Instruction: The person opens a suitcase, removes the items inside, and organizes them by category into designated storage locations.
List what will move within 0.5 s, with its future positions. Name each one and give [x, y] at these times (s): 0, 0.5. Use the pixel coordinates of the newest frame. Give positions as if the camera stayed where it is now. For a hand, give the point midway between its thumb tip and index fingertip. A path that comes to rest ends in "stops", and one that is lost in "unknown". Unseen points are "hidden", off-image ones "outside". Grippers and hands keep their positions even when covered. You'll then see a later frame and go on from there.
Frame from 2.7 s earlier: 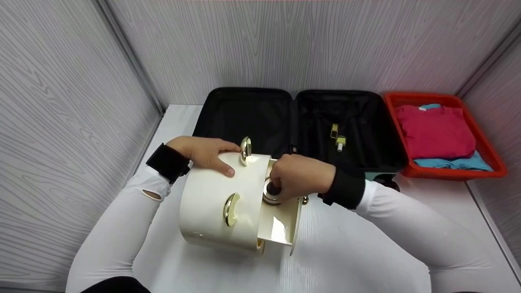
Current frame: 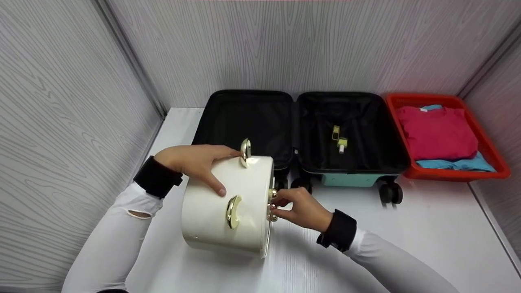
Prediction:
right hand: [267, 205] [280, 208]

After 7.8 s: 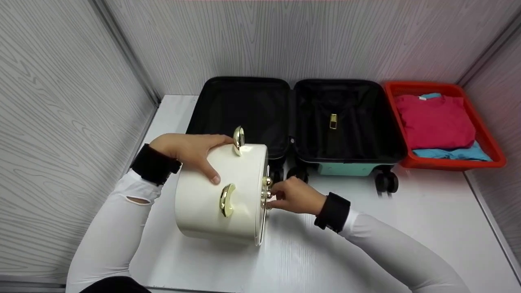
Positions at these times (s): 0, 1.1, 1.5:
cream cosmetic organizer with drawers: [221, 193] [214, 197] [211, 199]
left hand: [226, 158] [218, 161] [213, 162]
right hand: [266, 201] [260, 214] [259, 218]

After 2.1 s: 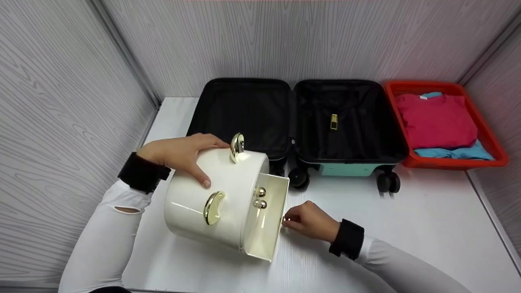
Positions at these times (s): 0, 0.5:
right hand: [281, 221] [311, 154]

